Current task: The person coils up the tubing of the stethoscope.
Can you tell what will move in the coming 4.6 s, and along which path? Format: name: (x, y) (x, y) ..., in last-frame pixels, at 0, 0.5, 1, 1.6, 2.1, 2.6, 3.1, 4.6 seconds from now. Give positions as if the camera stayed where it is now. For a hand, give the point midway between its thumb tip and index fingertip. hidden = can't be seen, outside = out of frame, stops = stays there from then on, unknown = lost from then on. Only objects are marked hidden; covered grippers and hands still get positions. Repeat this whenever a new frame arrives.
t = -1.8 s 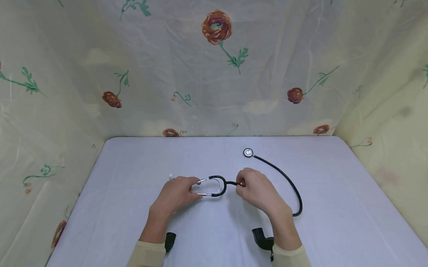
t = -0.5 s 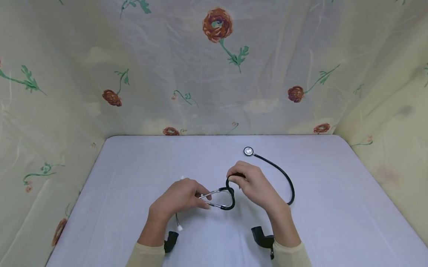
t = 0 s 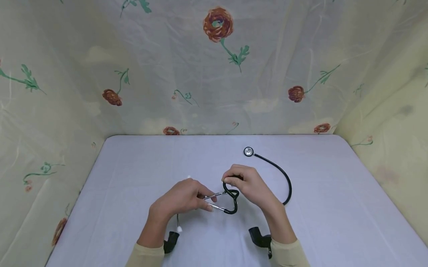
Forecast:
black stethoscope: (233, 194) (234, 194) (234, 189) (227, 173) (222, 167) (212, 159) (208, 157) (211, 167)
left hand: (223, 201) (225, 201) (226, 196) (222, 183) (218, 180) (210, 173) (205, 172) (209, 180)
right hand: (230, 178) (229, 179) (229, 177) (226, 178) (222, 178) (220, 181) (227, 181) (241, 186)

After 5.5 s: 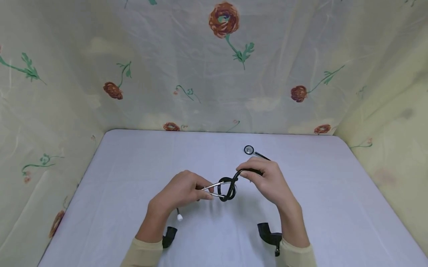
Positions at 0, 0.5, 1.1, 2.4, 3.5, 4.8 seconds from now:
black stethoscope: (230, 185) (231, 188) (231, 190) (216, 169) (208, 162) (193, 155)
left hand: (221, 192) (225, 196) (228, 197) (214, 178) (209, 173) (198, 165)
right hand: (244, 169) (240, 169) (235, 172) (229, 174) (227, 177) (225, 187)

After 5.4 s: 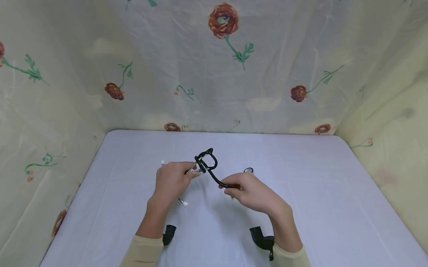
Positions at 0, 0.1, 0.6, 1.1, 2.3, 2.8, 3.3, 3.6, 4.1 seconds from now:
black stethoscope: (203, 160) (204, 163) (216, 177) (227, 189) (231, 193) (228, 182) (220, 172) (211, 163) (206, 159)
left hand: (208, 171) (209, 173) (219, 183) (227, 191) (233, 196) (230, 187) (223, 181) (216, 173) (212, 167)
right hand: (229, 186) (229, 185) (233, 176) (236, 172) (240, 171) (240, 170) (234, 173) (232, 173) (227, 173)

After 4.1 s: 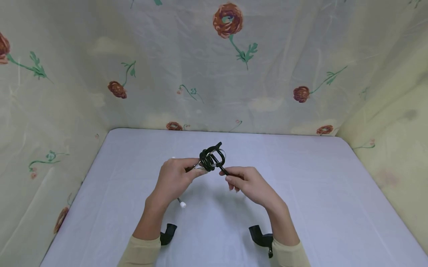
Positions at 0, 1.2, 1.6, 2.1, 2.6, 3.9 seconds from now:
black stethoscope: (208, 159) (196, 156) (204, 163) (213, 176) (225, 190) (230, 187)
left hand: (215, 167) (204, 164) (211, 171) (217, 182) (227, 194) (230, 193)
right hand: (230, 173) (228, 186) (230, 187) (233, 178) (238, 174) (243, 172)

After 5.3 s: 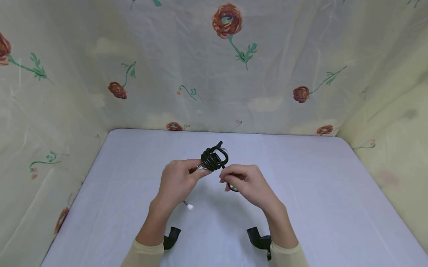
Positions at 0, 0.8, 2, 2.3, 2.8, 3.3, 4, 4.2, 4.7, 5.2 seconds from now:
black stethoscope: (211, 159) (213, 159) (218, 159) (217, 159) (220, 160) (220, 160) (220, 161) (221, 161) stops
left hand: (217, 168) (220, 167) (224, 169) stops
right hand: (230, 174) (231, 167) (233, 157) stops

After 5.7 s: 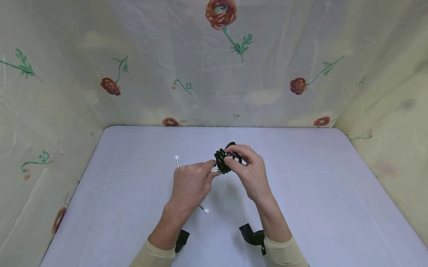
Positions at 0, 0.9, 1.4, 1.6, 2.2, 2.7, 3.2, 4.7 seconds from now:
black stethoscope: (222, 160) (224, 162) (226, 161) (227, 162) (229, 162) (231, 163) (226, 161) (224, 165)
right hand: (232, 154) (235, 154) (237, 153) (238, 152) (241, 149) (243, 151) (239, 150) (237, 154)

